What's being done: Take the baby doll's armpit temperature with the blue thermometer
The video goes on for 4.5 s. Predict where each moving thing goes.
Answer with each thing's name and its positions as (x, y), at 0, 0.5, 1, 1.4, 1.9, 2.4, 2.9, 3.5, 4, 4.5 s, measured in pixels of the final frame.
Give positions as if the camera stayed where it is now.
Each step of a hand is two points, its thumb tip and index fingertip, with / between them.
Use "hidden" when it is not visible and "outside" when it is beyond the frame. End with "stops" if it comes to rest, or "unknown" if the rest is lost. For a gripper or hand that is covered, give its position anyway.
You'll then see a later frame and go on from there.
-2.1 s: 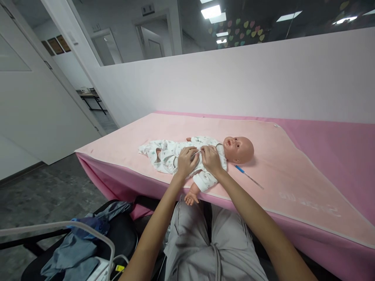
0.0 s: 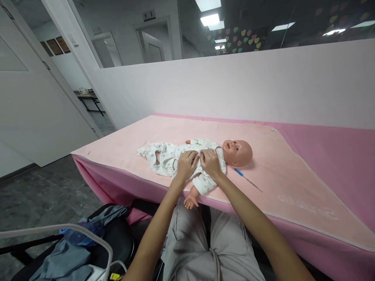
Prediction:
left hand: (198, 156)/(199, 155) (196, 157)/(200, 155) (196, 157)/(199, 155) (183, 159)/(185, 157) (187, 161)/(189, 157) (186, 160)/(189, 158) stops
right hand: (202, 154)/(199, 155) (203, 154)/(200, 153) (201, 157)/(198, 156) (192, 160)/(189, 159) (188, 157)/(189, 158) (188, 156)/(188, 158) (193, 158)/(191, 158) (282, 209)/(277, 202) (279, 213)/(274, 200) (280, 214)/(275, 198)

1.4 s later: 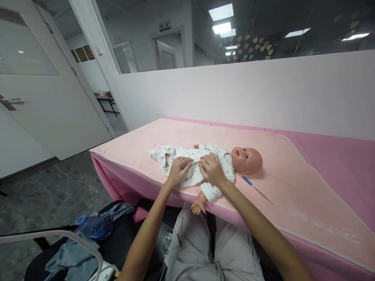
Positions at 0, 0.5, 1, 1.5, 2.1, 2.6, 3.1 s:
right hand: (201, 165)/(199, 163) (198, 162)/(198, 163) (198, 161)/(197, 162) (203, 163)/(200, 162) (295, 224)/(290, 216) (291, 228)/(286, 213) (292, 230)/(287, 212)

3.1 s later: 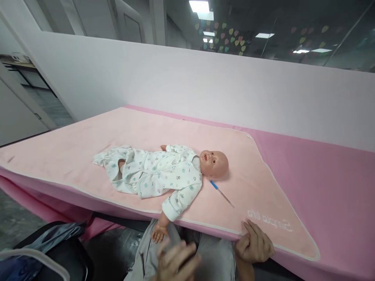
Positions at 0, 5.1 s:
blue-capped thermometer: (222, 194) (216, 186)
left hand: (189, 250)/(197, 240) (166, 179)/(170, 171)
right hand: (249, 235)/(246, 220) (218, 170)/(218, 189)

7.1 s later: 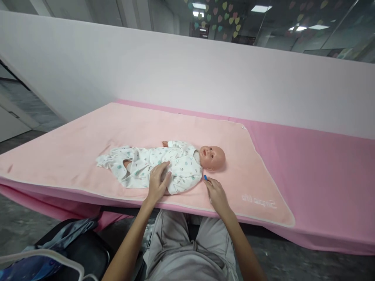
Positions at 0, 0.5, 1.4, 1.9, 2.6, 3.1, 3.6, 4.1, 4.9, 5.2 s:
left hand: (171, 172)/(172, 163) (194, 156)/(194, 157) (191, 155)/(193, 158) (191, 161)/(194, 158) (191, 158)/(193, 158) (190, 156)/(194, 158) (191, 161)/(195, 158) (190, 156)/(192, 158) stops
right hand: (212, 190)/(203, 180) (207, 176)/(199, 170) (192, 163)/(190, 158) (194, 164)/(190, 160) (194, 166)/(186, 165) (194, 165)/(188, 163) (194, 164)/(189, 162) stops

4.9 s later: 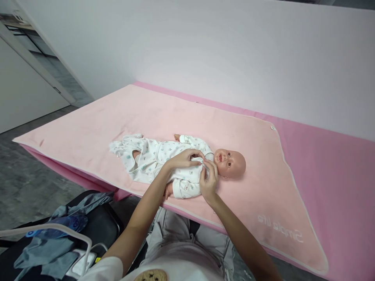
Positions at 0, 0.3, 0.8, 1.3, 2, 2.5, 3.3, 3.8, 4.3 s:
left hand: (202, 164)/(207, 160) (203, 161)/(204, 160) (188, 165)/(189, 163) (184, 165)/(186, 163) (186, 160)/(188, 161) (183, 167)/(186, 166) (182, 165)/(183, 160) (168, 170)/(170, 164) (168, 169)/(170, 165)
right hand: (206, 169)/(202, 162) (206, 169)/(203, 164) (206, 171)/(202, 165) (205, 172)/(197, 169) (203, 172)/(195, 170) (204, 174)/(198, 171) (204, 175)/(198, 175) stops

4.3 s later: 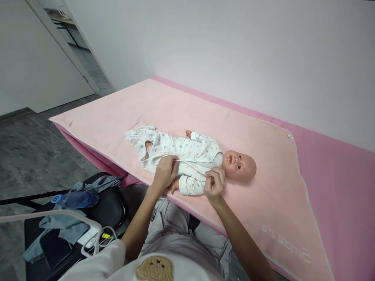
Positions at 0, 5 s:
white patterned baby onesie: (178, 159) (172, 178)
left hand: (177, 162)/(179, 160) (214, 259)/(228, 251)
right hand: (212, 176)/(206, 175) (245, 216)/(247, 207)

